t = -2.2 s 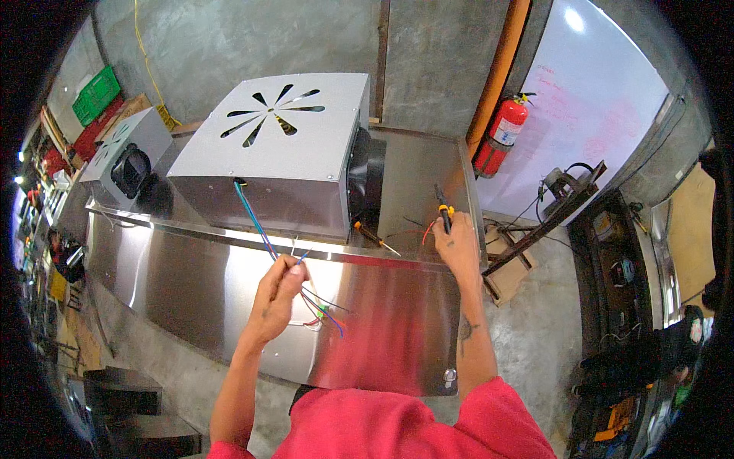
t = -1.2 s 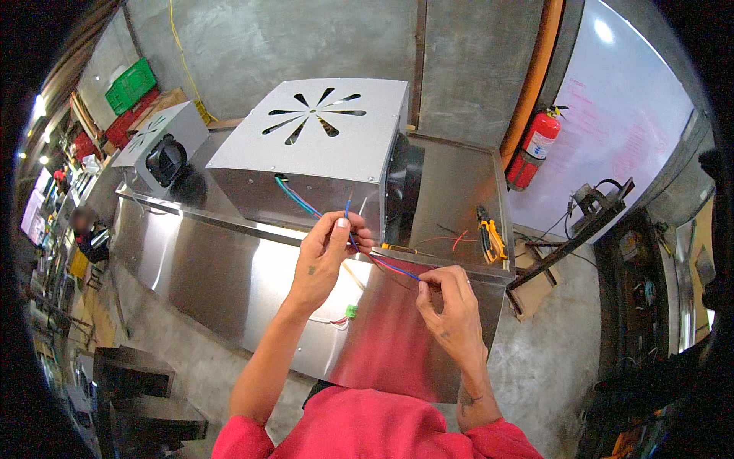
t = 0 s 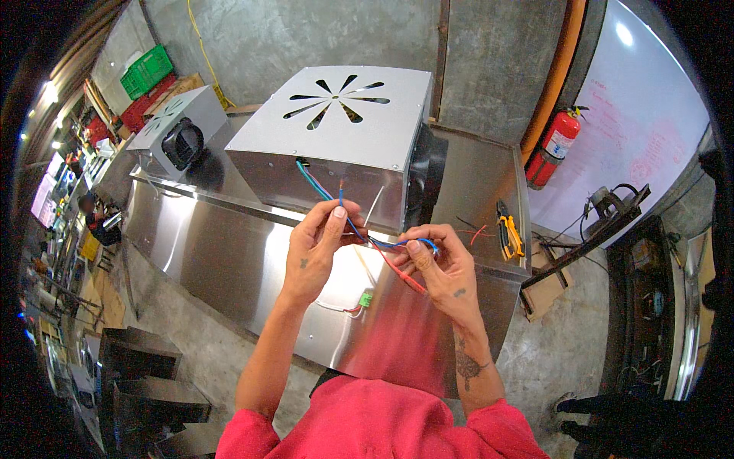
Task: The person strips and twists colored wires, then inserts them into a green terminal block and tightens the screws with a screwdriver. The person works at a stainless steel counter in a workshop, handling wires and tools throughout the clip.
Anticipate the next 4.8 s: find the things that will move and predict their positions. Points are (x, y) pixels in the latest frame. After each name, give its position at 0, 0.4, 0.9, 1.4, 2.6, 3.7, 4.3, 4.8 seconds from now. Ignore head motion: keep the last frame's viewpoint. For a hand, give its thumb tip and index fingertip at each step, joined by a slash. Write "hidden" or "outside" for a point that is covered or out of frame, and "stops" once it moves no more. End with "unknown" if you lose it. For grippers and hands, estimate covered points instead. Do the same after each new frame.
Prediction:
bundle of colored wires: (353, 228) (353, 235) (351, 238) (346, 226) (346, 223) (329, 249) (328, 251) (326, 234)
left hand: (339, 212)/(354, 209) (324, 232)/(339, 229) (314, 236)/(331, 235) (340, 238)/(355, 234) (367, 250)/(368, 236) (368, 271)/(366, 262) (368, 279)/(368, 269) (346, 257)/(345, 250)
right hand: (409, 245)/(407, 237) (406, 255)/(402, 246) (404, 278)/(402, 267) (387, 306)/(381, 291) (400, 235)/(401, 228) (377, 258)/(374, 255) (395, 260)/(390, 260) (394, 252)/(392, 242)

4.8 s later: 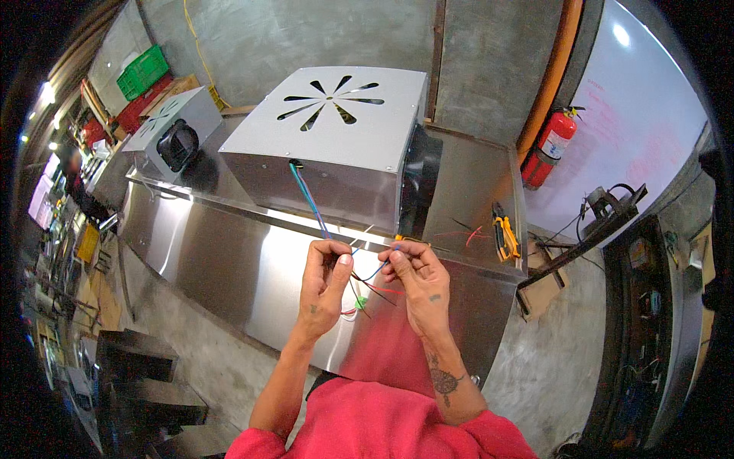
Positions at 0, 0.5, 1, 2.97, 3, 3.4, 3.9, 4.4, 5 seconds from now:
bundle of colored wires: (327, 236) (333, 242) (333, 244) (330, 255) stops
left hand: (347, 259)/(345, 252) (367, 265)/(364, 259) (367, 264)/(367, 257) (367, 275)/(368, 270) (367, 275)/(369, 270) (366, 273)/(365, 266) (366, 277)/(366, 267) (364, 274)/(366, 268) (366, 282)/(368, 275)
right hand: (395, 254)/(393, 244) (376, 268)/(372, 261) (377, 269)/(372, 263) (380, 271)/(376, 268) (380, 272)/(376, 268) (378, 267)/(376, 263) (375, 273)/(380, 266) (375, 274)/(379, 269) (376, 280)/(378, 272)

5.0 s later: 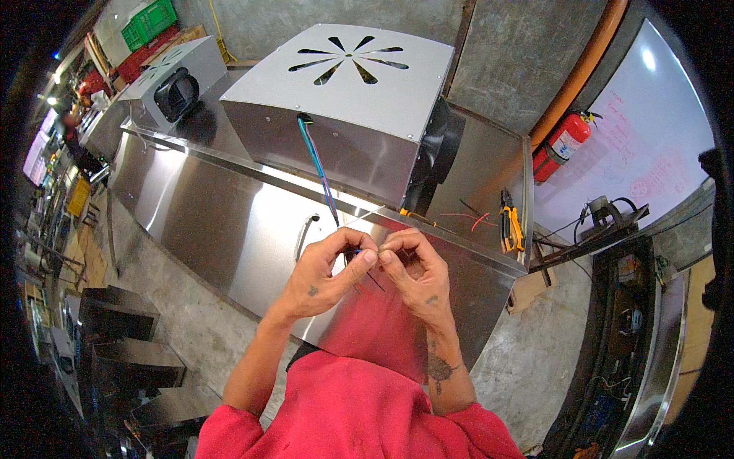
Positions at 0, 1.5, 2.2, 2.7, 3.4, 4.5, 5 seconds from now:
left hand: (371, 258)/(372, 251) (365, 261)/(367, 250) (372, 256)/(369, 241) (373, 267)/(377, 249) (375, 250)/(371, 244) (375, 258)/(371, 245) (371, 247)/(365, 237)
right hand: (381, 257)/(384, 249) (376, 257)/(378, 248) (397, 250)/(389, 247) (392, 251)/(386, 248) (388, 244)/(388, 233) (384, 252)/(389, 244) (403, 238)/(386, 236)

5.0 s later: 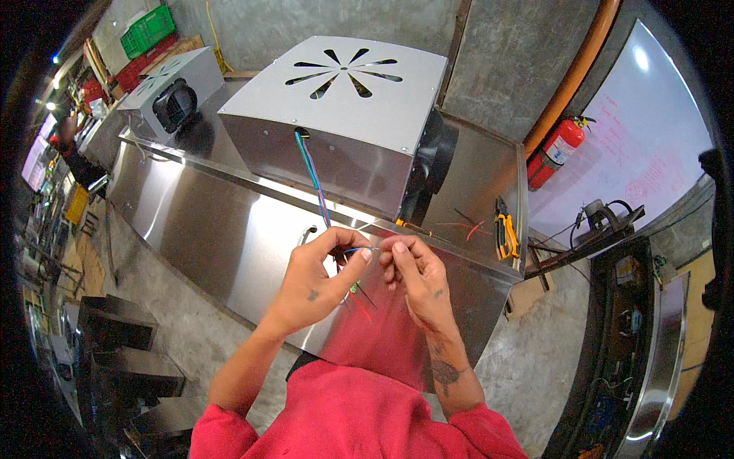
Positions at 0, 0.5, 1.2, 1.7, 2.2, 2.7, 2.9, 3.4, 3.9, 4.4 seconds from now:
left hand: (367, 257)/(362, 247) (365, 272)/(371, 257) (364, 265)/(367, 249) (369, 263)/(363, 259) (358, 253)/(357, 251) (362, 265)/(358, 255) (356, 258)/(353, 255) (359, 258)/(355, 253) (363, 262)/(360, 257) (359, 257)/(358, 249)
right hand: (399, 247)/(382, 246) (387, 259)/(381, 258) (383, 252)/(388, 248) (383, 265)/(387, 254) (395, 243)/(380, 237) (376, 255)/(375, 254) (378, 252)/(379, 245) (373, 257)/(380, 247) stops

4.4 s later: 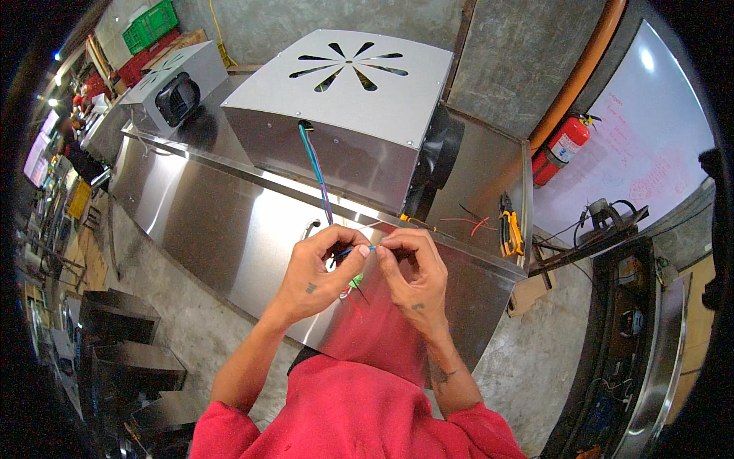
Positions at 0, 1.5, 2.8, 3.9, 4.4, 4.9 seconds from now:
bundle of colored wires: (330, 223) (300, 223) (298, 232) stops
left hand: (364, 251)/(362, 244) (324, 260)/(323, 252) (330, 272)/(332, 263) (333, 273)/(332, 264) (335, 276)/(333, 266) (332, 282)/(335, 269)
right hand: (378, 253)/(387, 243) (344, 288)/(354, 276) (353, 276)/(357, 256) (356, 279)/(352, 259) (353, 281)/(352, 262) (354, 284)/(351, 263)

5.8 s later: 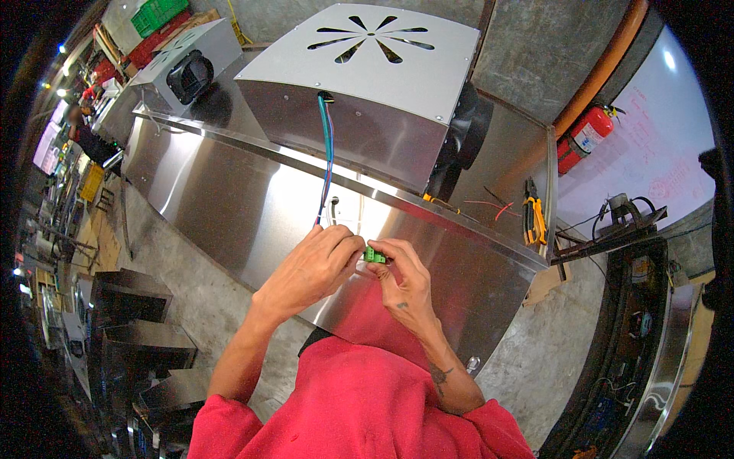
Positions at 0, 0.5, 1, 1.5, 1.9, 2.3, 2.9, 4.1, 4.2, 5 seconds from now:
bundle of colored wires: (320, 211) (323, 211) (322, 210) (327, 207) (329, 208) stops
yellow and black screwdriver: (442, 203) (442, 203) (442, 203) (442, 203) (442, 203) (442, 203) (442, 203) (426, 226) (425, 229) (401, 231)
right hand: (374, 265)/(372, 243) (371, 263)/(375, 244) (371, 266)/(376, 238) (373, 263)/(382, 227) (372, 263)/(382, 225) (374, 262)/(380, 226) (509, 204)/(509, 197) (422, 233)/(458, 196) (417, 235)/(454, 198) (390, 245)/(412, 206)

